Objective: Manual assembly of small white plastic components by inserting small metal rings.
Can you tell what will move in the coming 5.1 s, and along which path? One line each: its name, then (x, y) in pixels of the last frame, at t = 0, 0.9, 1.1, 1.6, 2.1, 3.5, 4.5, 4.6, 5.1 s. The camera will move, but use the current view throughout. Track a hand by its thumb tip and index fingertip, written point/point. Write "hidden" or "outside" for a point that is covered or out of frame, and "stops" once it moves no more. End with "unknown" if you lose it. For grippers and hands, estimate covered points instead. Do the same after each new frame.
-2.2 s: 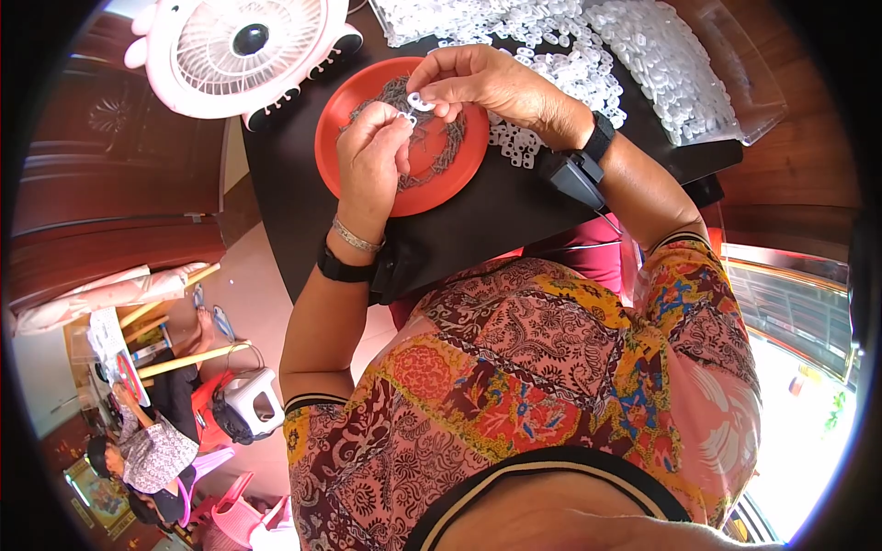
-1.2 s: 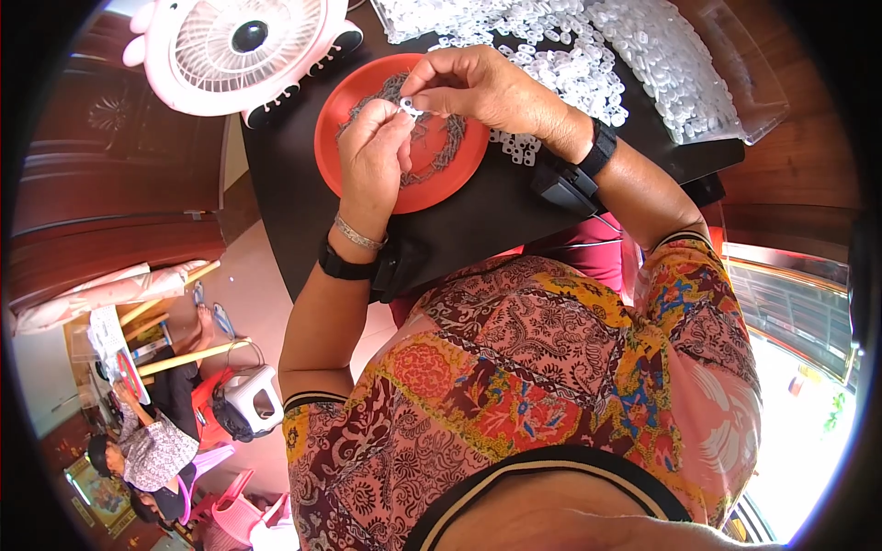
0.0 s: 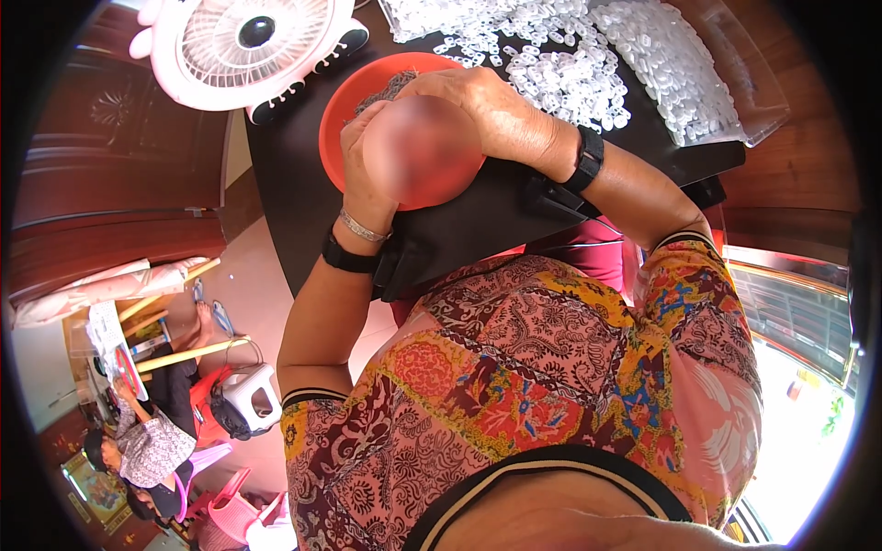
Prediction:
left hand: (393, 105)/(415, 113) (392, 114)/(418, 131) (392, 110)/(413, 128) (397, 104)/(411, 124) (397, 113)/(415, 130) (365, 98)/(388, 110) (361, 83)/(379, 97) (361, 83)/(379, 96) (385, 82)/(402, 95)
right hand: (415, 130)/(404, 101) (412, 137)/(408, 117) (410, 135)/(403, 111) (416, 132)/(414, 106) (414, 137)/(415, 118) outside (493, 52)/(496, 46) (494, 52)/(497, 45) (401, 84)/(396, 78)

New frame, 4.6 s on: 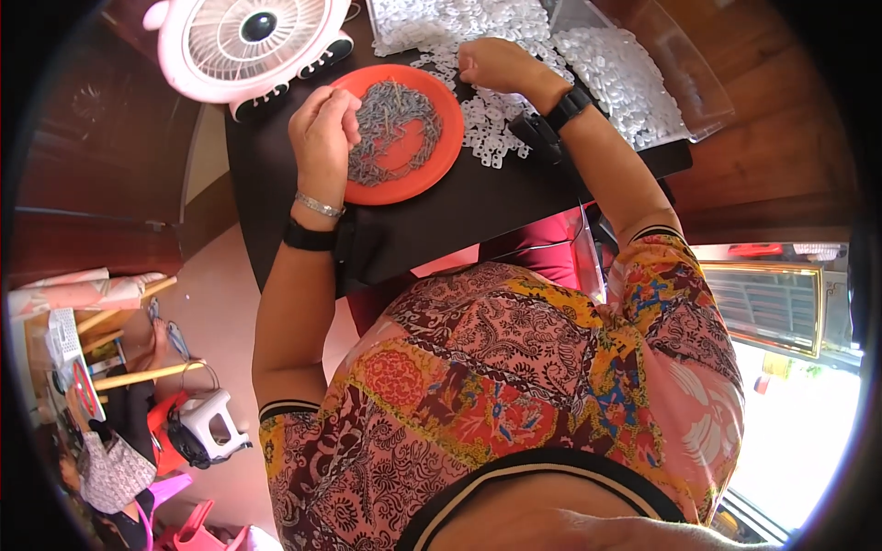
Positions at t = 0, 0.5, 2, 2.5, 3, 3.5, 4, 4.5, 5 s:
white plastic base piece: hidden (377, 104) (360, 98) (376, 104) (385, 113) (389, 117) (393, 120) (377, 117) (376, 118)
left hand: (343, 92)/(357, 107) (366, 93)/(379, 108) (359, 100)/(368, 112) (372, 105)/(381, 121) (381, 112)/(386, 128) unknown
right hand: (465, 76)/(468, 70) (379, 97)/(374, 91) (408, 151)/(401, 147) (398, 100)/(385, 98) (395, 94)/(390, 106) (394, 98)/(391, 109) (392, 109)/(396, 118) (435, 58)/(430, 58) (499, 77)/(498, 74)

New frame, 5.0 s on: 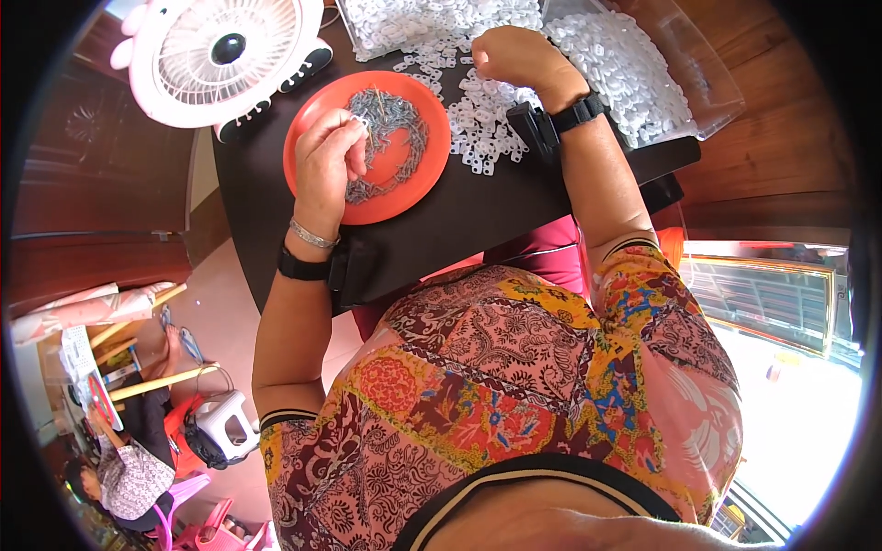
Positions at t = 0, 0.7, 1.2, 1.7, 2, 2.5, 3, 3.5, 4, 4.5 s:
white oval plastic cover: hidden (409, 77) (379, 106) (378, 108) (375, 112) (366, 117) (362, 120) (371, 129) hidden hidden
left hand: (355, 121)/(363, 142) (359, 124)/(366, 142) (365, 128)/(370, 145) (366, 130)/(371, 146) (366, 129)/(373, 146) (360, 126)/(375, 137) (354, 121)/(374, 132) (351, 124)/(377, 133) (352, 129)/(377, 141) (335, 118)/(358, 127)
right hand: (488, 68)/(488, 65) (418, 79)/(407, 72) (391, 100)/(376, 94) (389, 106)/(375, 98) (384, 108)/(374, 104) (377, 134)/(362, 113) (378, 138)/(359, 112) (370, 148)/(361, 123) (369, 144)/(363, 131) outside

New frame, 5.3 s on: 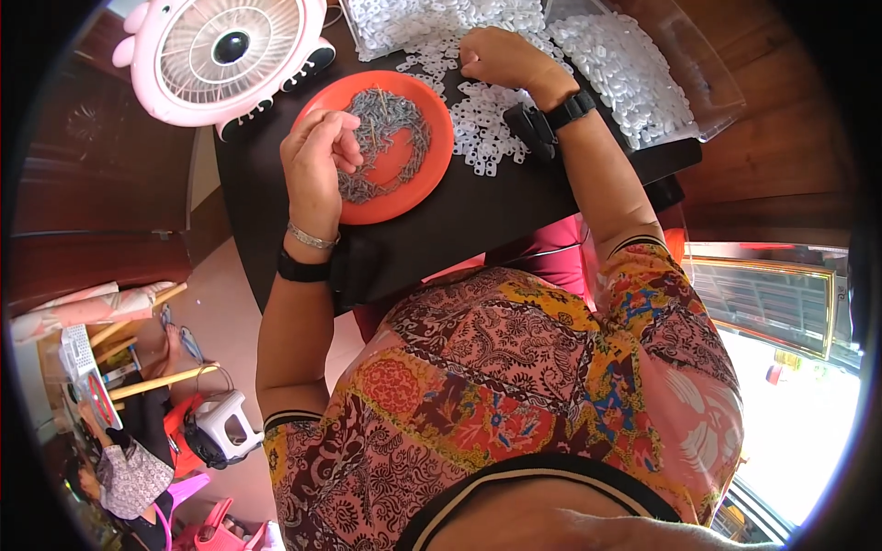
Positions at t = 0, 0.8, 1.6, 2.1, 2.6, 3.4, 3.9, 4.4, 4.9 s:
white plastic base piece: hidden (388, 132) (388, 128) (390, 134) (365, 124) (369, 123) stops
left hand: (333, 115)/(356, 124) (376, 127)/(381, 135) (381, 127)/(386, 138) (385, 130)/(388, 142) (362, 126)/(369, 142) (367, 128)/(372, 140) (371, 123)/(378, 138) stops
right hand: (469, 68)/(474, 63) (390, 122)/(386, 116) (381, 114)/(375, 109) (381, 122)/(378, 118) (405, 131)/(400, 121) (388, 106)/(375, 107) (380, 99)/(380, 107) (376, 111)/(378, 123) (374, 114)/(379, 120)

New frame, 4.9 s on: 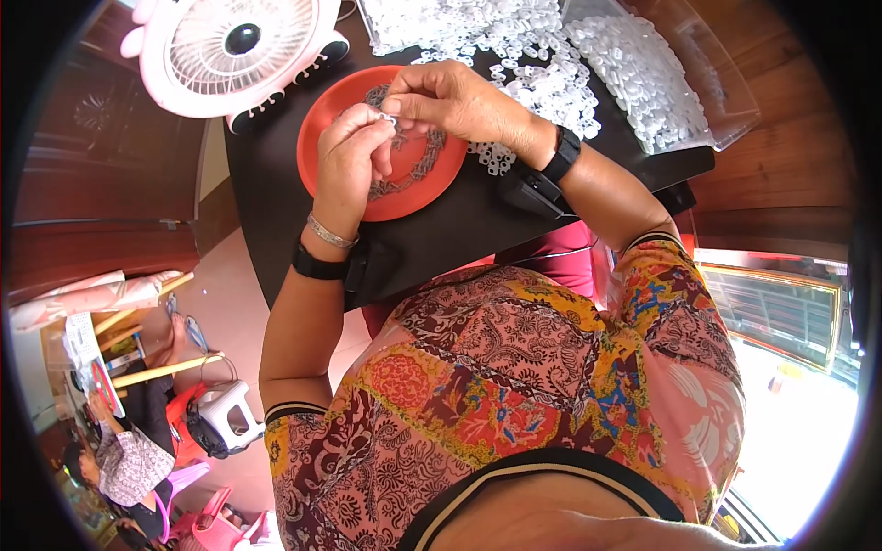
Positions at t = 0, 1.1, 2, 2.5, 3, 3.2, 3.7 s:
white oval plastic cover: hidden (436, 73) (391, 116) (388, 121) (394, 100) (393, 99) (386, 106)
left hand: (385, 123)/(389, 140) (372, 118)/(381, 135) (368, 113)/(385, 121) (370, 115)/(387, 124) (378, 119)/(387, 135) (375, 119)/(386, 133) (388, 124)/(406, 128)
right hand: (387, 108)/(392, 114) (437, 64)/(427, 58) (397, 110)/(385, 106) (396, 116)/(389, 111) (405, 97)/(390, 95) (400, 98)/(386, 97) (392, 100)/(385, 98)

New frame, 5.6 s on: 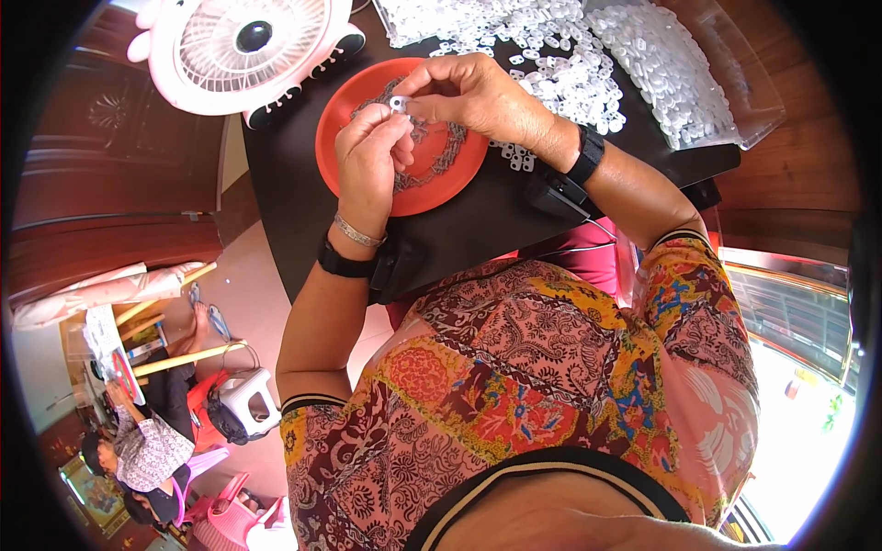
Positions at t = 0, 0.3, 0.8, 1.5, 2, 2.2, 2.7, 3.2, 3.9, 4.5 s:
white oval plastic cover: (397, 103) (399, 101) (405, 111) (409, 117) (413, 122) (408, 117) (416, 118) (410, 120) stops
left hand: (399, 117)/(408, 131) (396, 114)/(408, 120) (392, 109)/(415, 119) (387, 109)/(412, 124) (392, 115)/(414, 140) (388, 109)/(412, 129) (394, 113)/(415, 133) (386, 114)/(411, 125) (380, 111)/(410, 112) (386, 114)/(404, 128)
right hand: (414, 110)/(399, 98) (413, 125)/(397, 100) (417, 133)/(404, 109) (407, 139)/(404, 116) (407, 145)/(401, 122) (404, 141)/(399, 111) (409, 135)/(412, 116) (407, 142)/(391, 113) (402, 145)/(383, 102) (405, 152)/(410, 110)

